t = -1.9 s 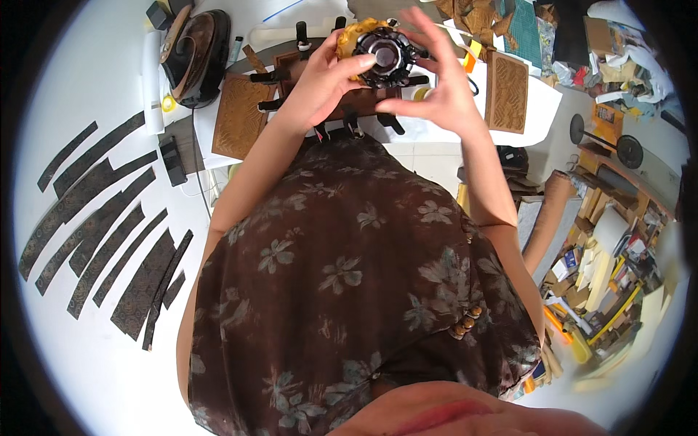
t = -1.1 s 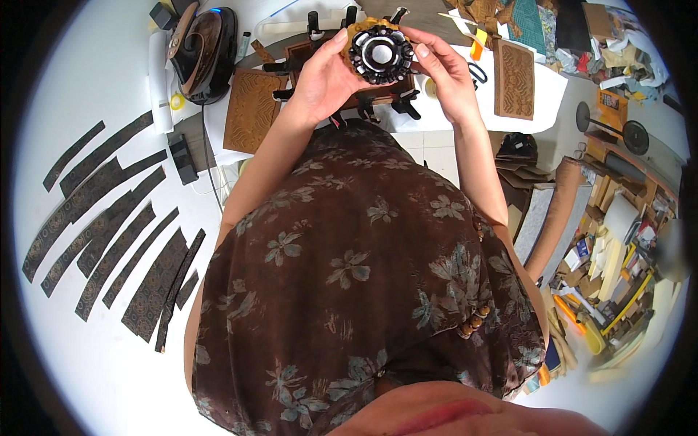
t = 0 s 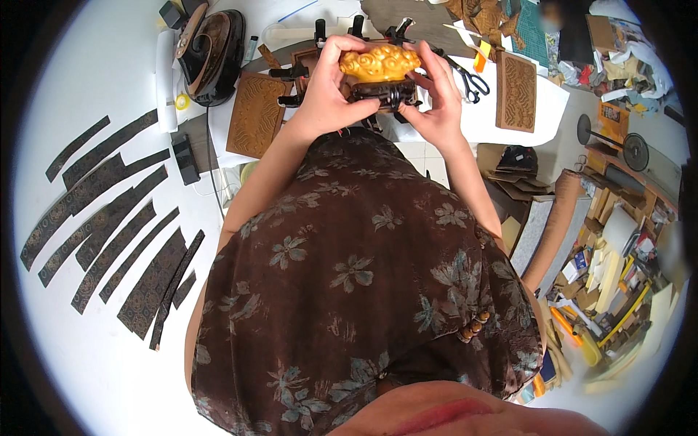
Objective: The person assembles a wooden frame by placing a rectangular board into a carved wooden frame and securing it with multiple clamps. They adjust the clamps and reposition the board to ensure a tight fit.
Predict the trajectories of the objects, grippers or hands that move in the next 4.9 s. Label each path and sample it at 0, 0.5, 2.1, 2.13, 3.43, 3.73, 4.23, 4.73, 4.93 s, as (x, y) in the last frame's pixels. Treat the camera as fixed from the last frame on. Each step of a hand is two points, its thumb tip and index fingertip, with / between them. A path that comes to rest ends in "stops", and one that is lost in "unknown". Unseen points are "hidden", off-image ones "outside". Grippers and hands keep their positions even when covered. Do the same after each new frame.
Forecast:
golden carved ornament on a black stand: (381, 76) (386, 80) (392, 96) (392, 96) (383, 71) (386, 72) (383, 72) stops
left hand: (374, 97)/(366, 48) (387, 95)/(367, 36) (391, 112)/(367, 71) (390, 111)/(368, 69) (374, 85)/(383, 53) stops
right hand: (393, 100)/(418, 45) (396, 98)/(417, 67) (397, 111)/(428, 73) (396, 111)/(426, 72) (445, 96)/(454, 82) (445, 104)/(454, 89) (435, 106)/(444, 93) (429, 106)/(441, 90) (428, 108)/(440, 92)

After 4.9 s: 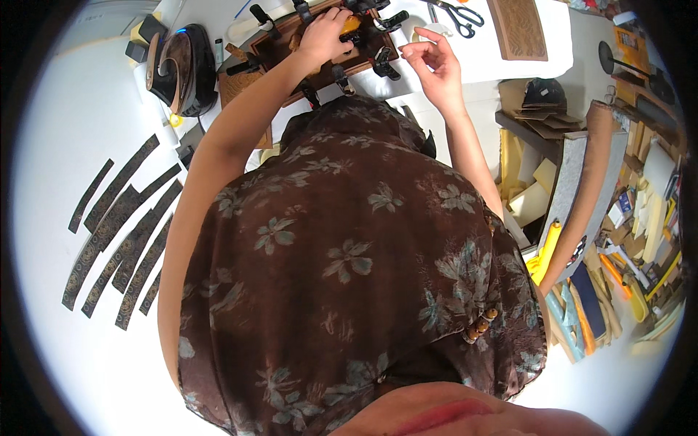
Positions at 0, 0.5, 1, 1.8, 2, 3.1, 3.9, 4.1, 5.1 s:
golden carved ornament on a black stand: (350, 27) (340, 29) (328, 30) (329, 30) (329, 28) (328, 30) (334, 34) (336, 28) (356, 31)
left hand: (349, 42)/(350, 12) (341, 42)/(334, 12) (324, 35)/(316, 15) (304, 39)/(312, 18) (303, 38)/(310, 18) unknown
right hand: (404, 54)/(414, 33) (402, 51)/(405, 37) (337, 40)/(345, 2) outside outside (362, 24)/outside (351, 45)/(336, 8) (375, 34)/outside (416, 46)/(414, 30)

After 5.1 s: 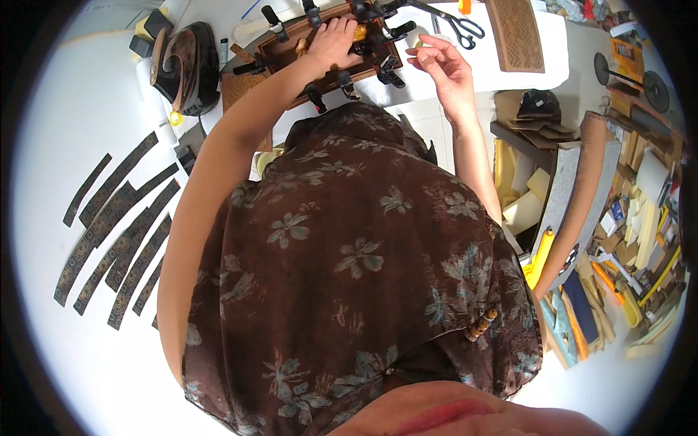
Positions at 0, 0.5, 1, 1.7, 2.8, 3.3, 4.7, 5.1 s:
golden carved ornament on a black stand: (360, 38) (355, 41) (346, 43) (346, 43) (340, 45) (343, 46) (353, 42) (353, 42)
left hand: (355, 54)/(353, 24) (357, 52)/(356, 29) (325, 63)/(327, 50) (338, 68)/(338, 47) (292, 81)/(301, 68) (313, 66)/(322, 57) (266, 112)/(265, 116) (292, 113)/(279, 105)
right hand: (421, 56)/(419, 40) (411, 55)/(409, 40) (365, 59)/(357, 51) (367, 63)/(361, 47) (360, 49)/(353, 43) (365, 52)/(359, 42) (412, 30)/(411, 24) (430, 48)/(426, 45)

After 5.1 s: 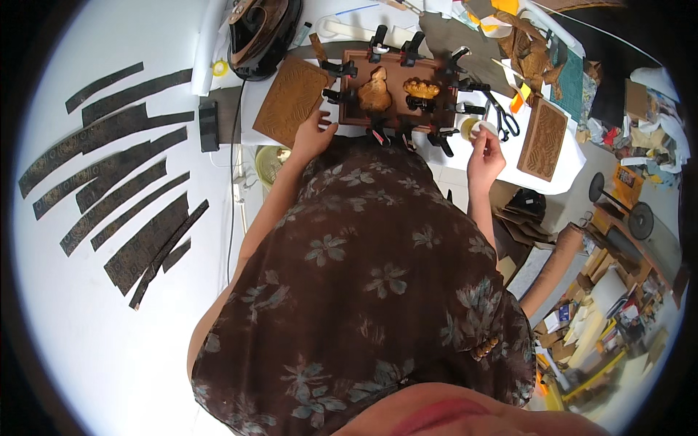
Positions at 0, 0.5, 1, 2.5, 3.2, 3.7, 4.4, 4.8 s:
left hand: (335, 126)/(325, 112) (352, 113)/(350, 107) (351, 111)/(351, 103) (363, 145)/(351, 133) (373, 181)/(354, 171) (345, 190)/(336, 180) (345, 193)/(329, 199) (341, 200)/(328, 208)
right hand: (481, 132)/(478, 127) (436, 121)/(439, 113) (431, 123)/(432, 111) (461, 112)/(459, 105) (448, 114)/(443, 110) (420, 201)/(421, 198) (399, 204)/(406, 208) (391, 199)/(405, 208)

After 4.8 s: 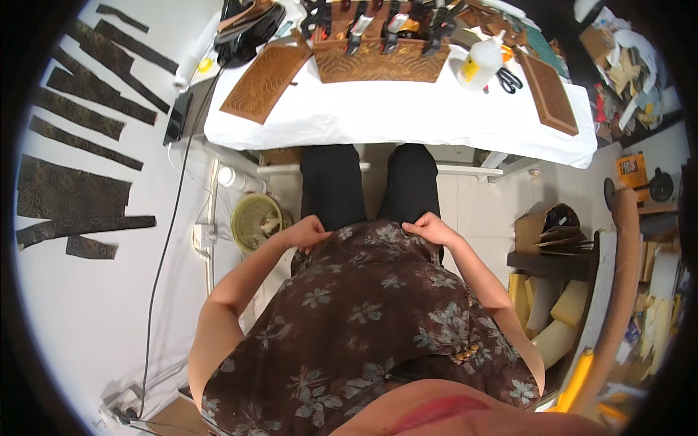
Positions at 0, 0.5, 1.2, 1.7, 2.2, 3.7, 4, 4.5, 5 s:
golden carved ornament on a black stand: (408, 26) (408, 26) (392, 35) (392, 38) (405, 33) stops
left hand: (332, 233)/(314, 247) (336, 213)/(336, 212) (392, 24)/(389, 25) (389, 22)/(389, 27) outside (334, 92)/(337, 89) (318, 85)/(320, 80) (331, 68)/(326, 56) (319, 60)/(314, 45)
right hand: (405, 226)/(426, 237) (395, 229)/(411, 237) (361, 219)/(365, 214) (371, 217)/(374, 213) (396, 188)/(396, 186) (439, 119)/(444, 114) (439, 114)/(440, 112) (434, 109)/(434, 105) (435, 105)/(435, 104)

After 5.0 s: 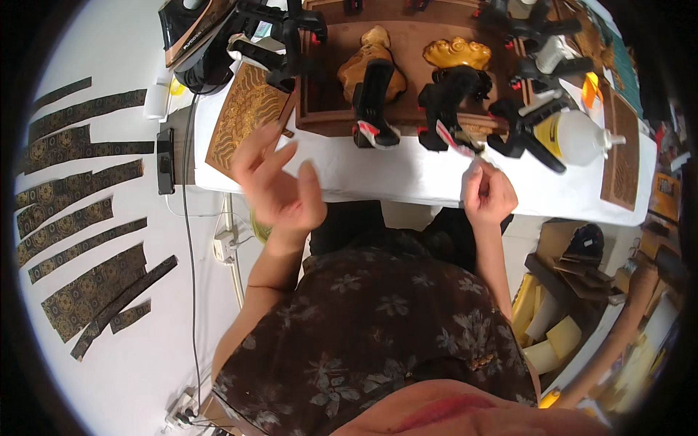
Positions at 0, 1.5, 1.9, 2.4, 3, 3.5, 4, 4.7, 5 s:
plastic glue bottle with yellow label: (571, 137) (571, 137) (571, 137) (575, 149) outside hidden hidden hidden hidden
carved wooden panel with a tab: (246, 118) (246, 118) (246, 118) (246, 118) (246, 118) (251, 123) (217, 110) (274, 162) (276, 160)
left hand: (303, 167)/(288, 147) outside outside unknown
right hand: (481, 168)/(482, 166) (478, 160)/(478, 160) (476, 158)/(477, 158) (552, 152)/(593, 158) outside (548, 38)/(561, 29) outside unknown

